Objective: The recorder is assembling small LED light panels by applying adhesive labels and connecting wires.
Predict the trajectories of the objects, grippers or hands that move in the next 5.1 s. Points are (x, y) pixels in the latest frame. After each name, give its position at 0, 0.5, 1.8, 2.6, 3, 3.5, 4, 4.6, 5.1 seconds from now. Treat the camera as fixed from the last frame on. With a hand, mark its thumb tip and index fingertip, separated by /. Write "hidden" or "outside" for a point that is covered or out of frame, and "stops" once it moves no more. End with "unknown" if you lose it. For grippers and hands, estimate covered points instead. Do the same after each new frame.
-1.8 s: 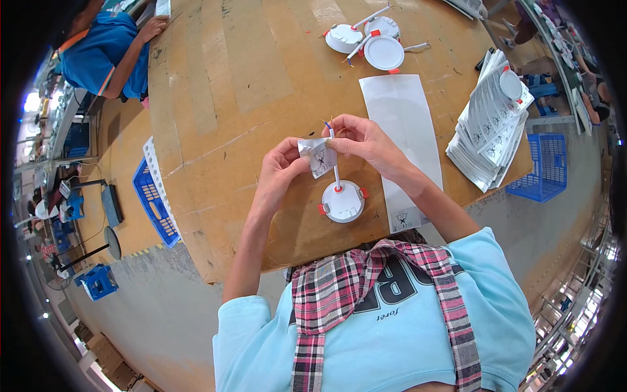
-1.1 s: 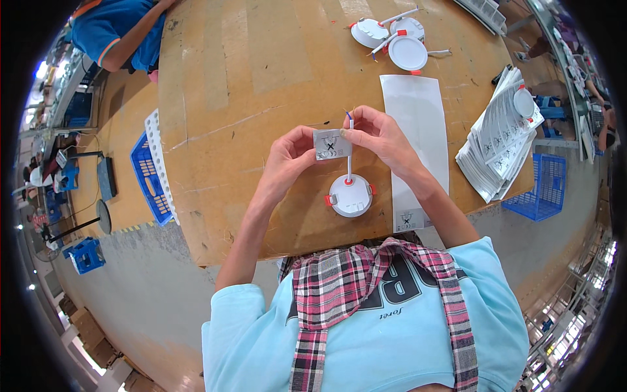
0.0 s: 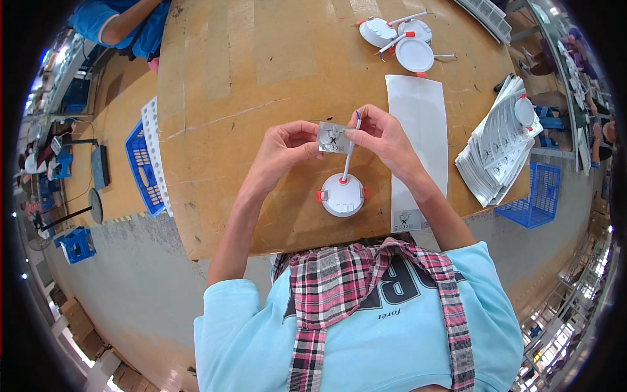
white round LED downlight with red clips and cable: (342, 194) (345, 194) (355, 181) (357, 199) (307, 188) (294, 164) (250, 104) (233, 108) (233, 108)
white round LED downlight with red clips and cable: (414, 55) (414, 55) (414, 55) (414, 55) (414, 55) (414, 55) (414, 55) (400, 54) (361, 93)
white label backing sheet: (419, 147) (419, 147) (419, 147) (419, 147) (419, 147) (419, 147) (379, 140) (392, 146) (396, 140)
silver printed adhesive label: (334, 138) (335, 137) (350, 123) (349, 136) (310, 123) (282, 94) (206, 69) (192, 76) (192, 76)
silver printed adhesive label: (411, 220) (411, 220) (411, 220) (411, 220) (411, 220) (411, 220) (371, 214) (393, 211) (390, 207)
left hand: (321, 146)/(324, 134) (325, 135)/(329, 137) (329, 121)/(330, 126) (276, 220)/(266, 197) (255, 272)/(241, 259) (303, 248)/(303, 237) (273, 116)/(277, 99) (376, 180)/(390, 145) (336, 84)/(365, 88)
right hand: (348, 133)/(353, 128) (348, 132)/(354, 128) (351, 125)/(348, 127) (355, 126)/(353, 131) (329, 110)/(324, 111) (409, 146)/(428, 130) (370, 145)/(393, 125) (398, 57)/(413, 44) (360, 137)/(353, 119)

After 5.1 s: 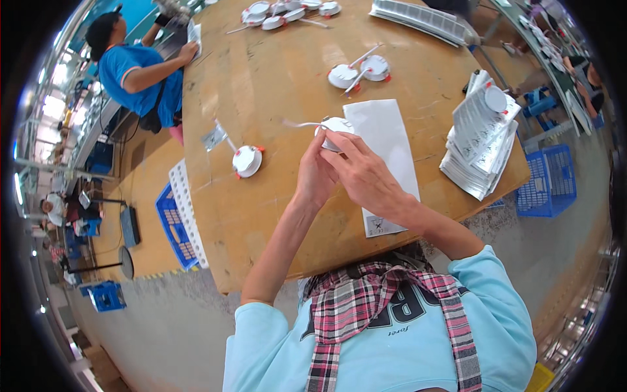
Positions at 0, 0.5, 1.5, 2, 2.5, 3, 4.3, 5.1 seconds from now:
white round LED downlight with red clips and cable: (247, 161) (247, 161) (247, 161) (247, 161) (258, 161) (276, 168) (284, 185) (297, 187)
white round LED downlight with red clips and cable: (337, 132) (317, 191) (323, 186) (317, 193) stops
silver printed adhesive label: (213, 137) (213, 137) (213, 137) (213, 137) (225, 137) (242, 139) (252, 155) (277, 149)
left hand: (317, 130)/(342, 128) (302, 168)/(289, 156) (335, 194)/(316, 170) (236, 166)/(222, 163) (235, 133)/(235, 138) (256, 139)/(255, 144) (250, 147)/(253, 153) (267, 142)/(271, 147)
right hand: (340, 166)/(332, 152) (348, 153)/(342, 148) (323, 122)/(318, 131) (328, 107)/(324, 99) (259, 172)/(247, 155) (277, 181)/(263, 160) (260, 140)/(263, 143) (274, 136)/(285, 141)

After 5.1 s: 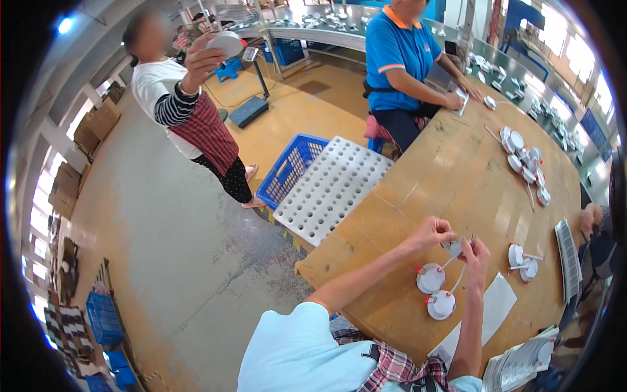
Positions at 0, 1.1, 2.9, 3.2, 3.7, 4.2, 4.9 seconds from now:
white round LED downlight with red clips and cable: (430, 277) (418, 269) (415, 234) (409, 230) stops
white round LED downlight with red clips and cable: (441, 305) (441, 305) (441, 305) (443, 300) (435, 282) stops
silver printed adhesive label: (453, 246) (441, 239) (430, 198) (422, 191) stops
left hand: (454, 235)/(449, 239) (439, 227)/(434, 234) (417, 247)/(428, 237) (435, 309)/(451, 300) (447, 328)/(459, 321) (460, 339)/(462, 321) (460, 324)/(458, 311)
right hand: (464, 239)/(462, 248) (454, 235)/(452, 234) (459, 331)/(470, 323) (465, 328)/(476, 320) (467, 329)/(476, 321) (475, 327)/(478, 321) (484, 337)/(487, 328)

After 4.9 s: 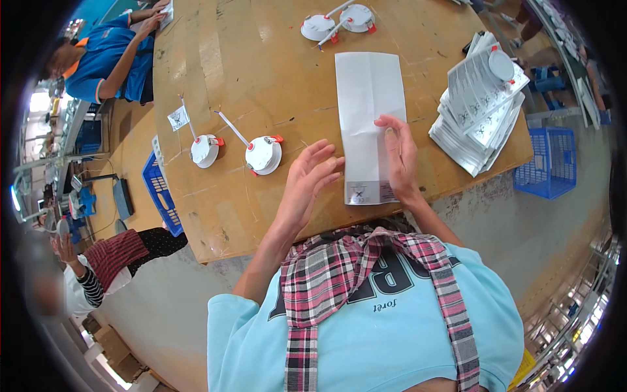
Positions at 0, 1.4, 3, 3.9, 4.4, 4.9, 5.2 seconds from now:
white round LED downlight with red clips and cable: (263, 155) (263, 155) (263, 155) (263, 155) (293, 165) stops
white label backing sheet: (372, 127) (369, 107) (381, 109) (388, 113) stops
silver printed adhesive label: (370, 192) (366, 170) hidden (326, 123) (330, 134) (287, 141) (279, 130)
left hand: (330, 159)/(327, 142) (350, 149)/(347, 139) (369, 153)/(356, 132) (298, 154)/(269, 134) (300, 179)/(275, 153) (264, 140)/(269, 128) (264, 129)/(266, 128)
right hand: (388, 133)/(383, 120) (363, 166)/(370, 159) (509, 118)/(511, 120) (356, 124)/(359, 120) (357, 129)/(358, 125) (306, 127)/(309, 126) (296, 118)/(297, 112)

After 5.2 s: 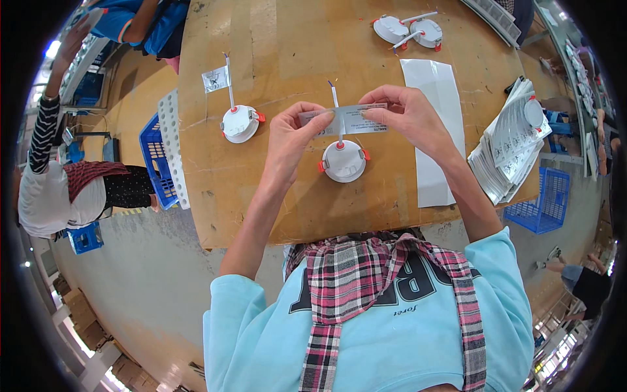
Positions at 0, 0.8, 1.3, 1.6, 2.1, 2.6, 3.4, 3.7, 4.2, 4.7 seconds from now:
silver printed adhesive label: (344, 121) (338, 110) (339, 110) (338, 110) (334, 110) (341, 108) (356, 105) (351, 105) (345, 116) (354, 132)
left hand: (329, 115)/(326, 115) (323, 103)/(323, 105) (324, 102)/(324, 106) (323, 102)/(324, 106) (323, 102)/(326, 104) (326, 102)/(317, 96) (359, 164)/(345, 136) (358, 164)/(346, 138) (354, 172)/(342, 148) (320, 125)/(326, 110)
right hand: (368, 114)/(364, 108) (361, 103)/(357, 101) (360, 102)/(357, 101) (360, 101)/(357, 100) (369, 90)/(368, 91) (343, 101)/(353, 105) (357, 97)/(362, 104) (356, 105)/(360, 104) (354, 115)/(358, 113) (367, 130)/(369, 123)

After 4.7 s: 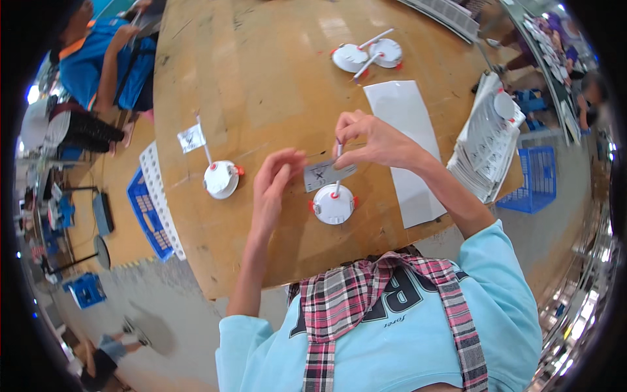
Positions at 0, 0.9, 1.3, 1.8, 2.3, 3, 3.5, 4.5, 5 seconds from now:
silver printed adhesive label: (328, 172) (329, 175) (328, 165) (329, 163) (328, 163) (328, 162) (330, 160) (331, 158) (336, 156)
left hand: (296, 170)/(299, 154) (333, 164)/(335, 163) (324, 157)/(323, 160) (321, 158)/(320, 158) (318, 159)/(318, 160) (316, 159)/(322, 158) (315, 161)/(322, 157) (315, 148)/(324, 154) (307, 155)/(323, 154)
right hand: (340, 169)/(341, 161) (347, 178)/(349, 169) (341, 164)/(346, 158) (340, 158)/(348, 156) (339, 161)/(347, 157) (339, 160)/(347, 154) (340, 160)/(347, 151) (341, 156)/(347, 143) (347, 150)/(348, 139)

